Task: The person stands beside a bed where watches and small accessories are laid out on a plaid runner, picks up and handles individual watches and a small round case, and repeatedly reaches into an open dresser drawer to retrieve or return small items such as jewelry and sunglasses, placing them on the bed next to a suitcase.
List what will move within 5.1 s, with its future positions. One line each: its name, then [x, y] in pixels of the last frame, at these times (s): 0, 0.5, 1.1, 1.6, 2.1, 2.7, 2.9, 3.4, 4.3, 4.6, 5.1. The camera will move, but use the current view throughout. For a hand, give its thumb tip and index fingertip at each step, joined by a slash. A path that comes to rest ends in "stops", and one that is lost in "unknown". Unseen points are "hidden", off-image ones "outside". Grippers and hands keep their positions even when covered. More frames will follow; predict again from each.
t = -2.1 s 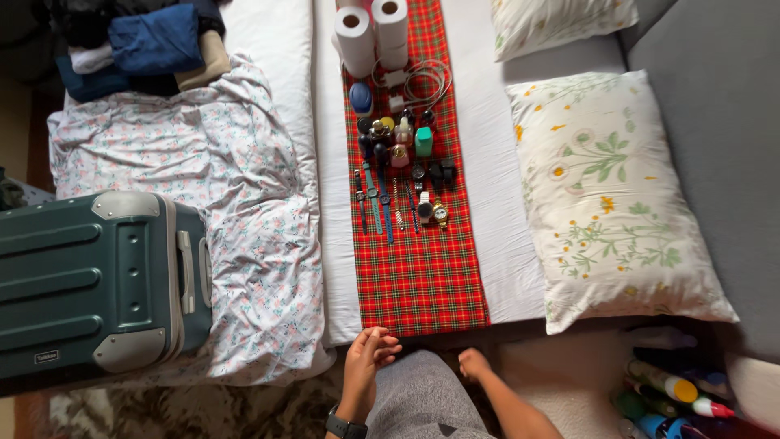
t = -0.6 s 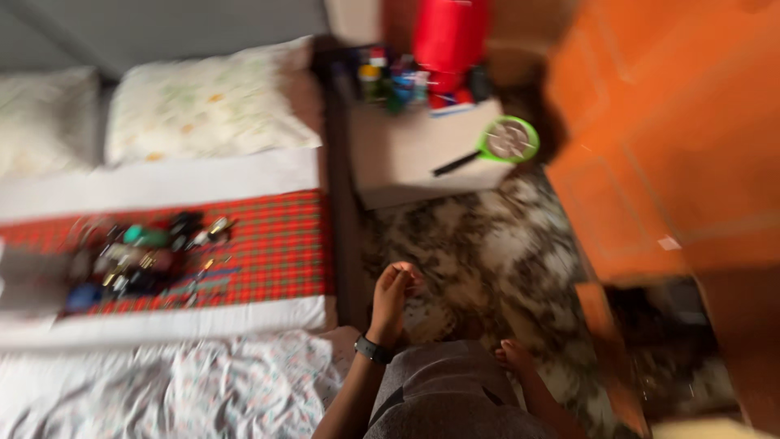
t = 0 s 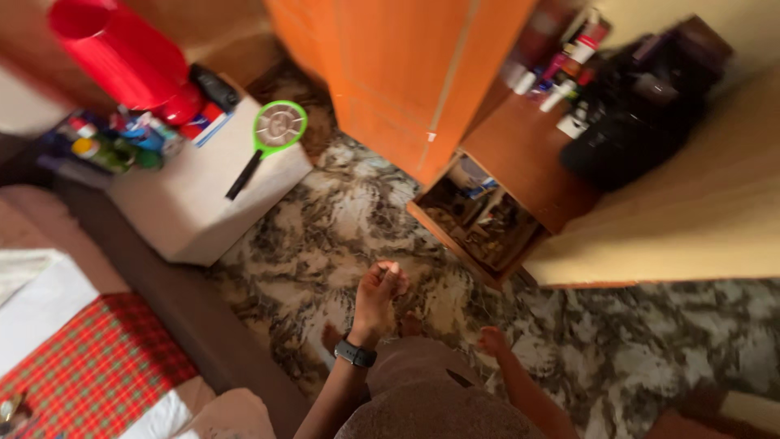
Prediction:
small gold bracelet watch: hidden hidden hidden hidden hidden [525, 189] [525, 189] [525, 189] [525, 189] [502, 174] [509, 179]
left hand: [391, 266]/[396, 267] [483, 217]/[491, 221] [510, 164]/[511, 166] [506, 152]/[514, 159] [522, 221]/[526, 219] [509, 261]/[513, 258] [512, 258]/[516, 254] [504, 256]/[507, 254] [493, 242]/[498, 241] [492, 241]/[496, 239] [497, 253]/[503, 252]
right hand: [468, 316]/[466, 321] [514, 309]/[509, 315] [550, 238]/[540, 242] [563, 239]/[557, 241] [571, 235]/[568, 238] [555, 221]/[554, 220] [555, 229]/[554, 227] [547, 221]/[545, 217] [514, 190]/[513, 184] [510, 193]/[511, 188] [517, 208]/[519, 206]

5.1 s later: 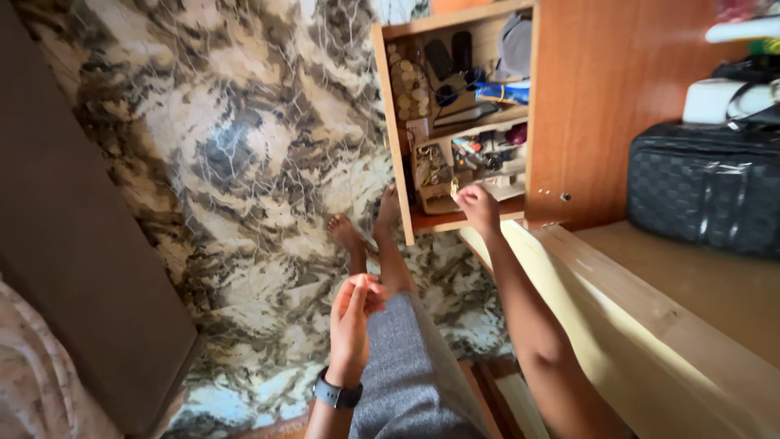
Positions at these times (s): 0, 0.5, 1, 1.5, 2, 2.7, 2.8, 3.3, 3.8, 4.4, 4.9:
left hand: [358, 283]/[371, 283] [321, 407]/[336, 397] unknown
right hand: [456, 196]/[461, 194] [433, 299]/[431, 288] unknown

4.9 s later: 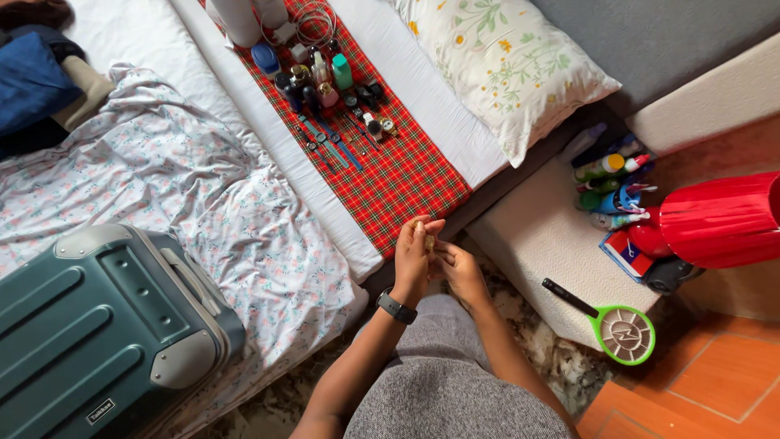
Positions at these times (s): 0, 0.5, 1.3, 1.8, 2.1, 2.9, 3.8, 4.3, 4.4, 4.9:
small gold bracelet watch: [430, 245] [425, 192] [387, 108] [380, 117] [392, 119] stops
left hand: [419, 225]/[428, 219] [394, 206]/[399, 204] [396, 241]/[403, 240] [395, 250]/[403, 250] [395, 250]/[404, 250] [397, 247]/[408, 251] outside outside outside outside
right hand: [434, 256]/[427, 244] [437, 219]/[429, 222] [388, 136]/[387, 135] [383, 141]/[385, 142] [394, 149]/[398, 146] [442, 319]/[438, 317] outside outside outside outside

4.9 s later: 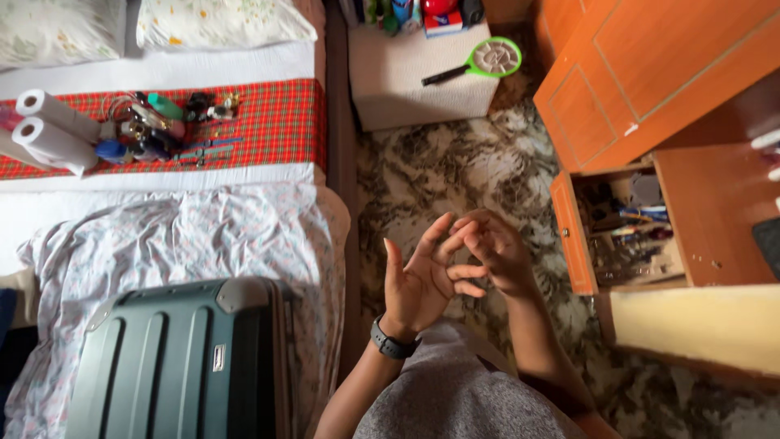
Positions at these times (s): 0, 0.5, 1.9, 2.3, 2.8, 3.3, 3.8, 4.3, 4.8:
silver metal link watch: hidden hidden hidden hidden hidden hidden hidden [609, 184] [639, 172]
left hand: [386, 240]/[450, 215] [470, 317]/[537, 297] [659, 155]/[714, 165] [613, 135]/[638, 136] [611, 158]/[623, 160] [592, 178]/[601, 177] [574, 177]/[582, 174] [577, 178]/[584, 174] [611, 167]/[609, 163]
right hand: [473, 236]/[462, 228] [550, 324]/[545, 320] outside [772, 206]/[772, 203] [628, 199]/[627, 193] [598, 182]/[603, 178] [599, 164]/[598, 161] [618, 184]/[609, 182] [648, 176]/[639, 167]

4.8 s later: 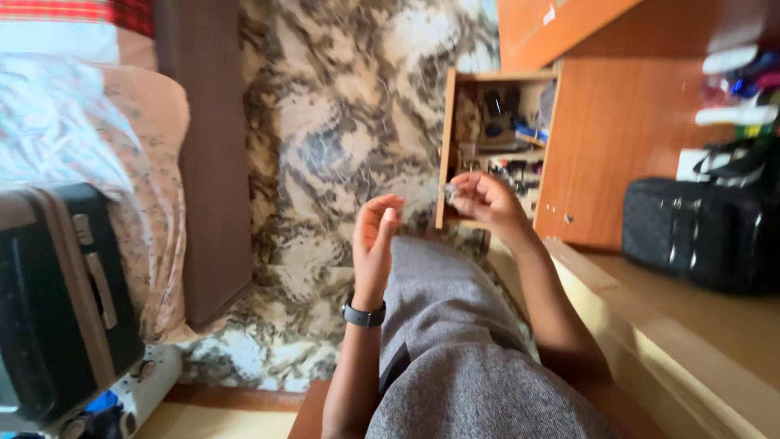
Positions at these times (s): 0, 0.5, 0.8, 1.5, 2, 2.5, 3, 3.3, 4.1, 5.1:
silver metal link watch: [451, 191] [364, 291] [331, 328] outside outside outside outside outside outside outside
left hand: [387, 208]/[394, 194] [339, 294]/[381, 269] [341, 367]/[355, 326] outside/[72, 438] outside outside outside outside outside outside
right hand: [458, 200]/[455, 183] [387, 266]/[383, 229] [366, 312]/[357, 268] [143, 436]/[144, 398] [70, 438]/[87, 390] [68, 250]/[77, 233] [87, 95]/[76, 85] [67, 49]/[49, 41] outside outside

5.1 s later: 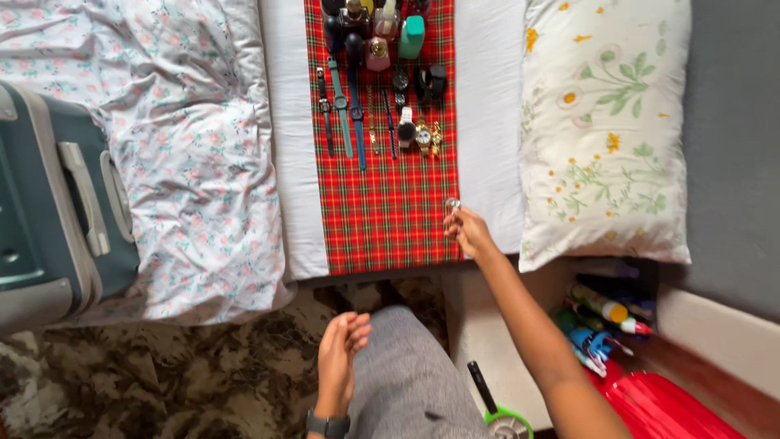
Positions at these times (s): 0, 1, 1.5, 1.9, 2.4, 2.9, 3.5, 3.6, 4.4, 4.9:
silver metal link watch: [453, 206] [432, 125] [454, 136] stops
left hand: [339, 319]/[354, 314] [342, 325]/[355, 322] [341, 323]/[354, 319] [353, 329]/[367, 328] [358, 377]/[361, 379] outside/[334, 438] outside outside outside outside
right hand: [456, 209]/[447, 205] [432, 138]/[438, 129] [435, 170]/[437, 171] [431, 308]/[431, 302] [432, 347]/[429, 351] outside outside outside outside outside

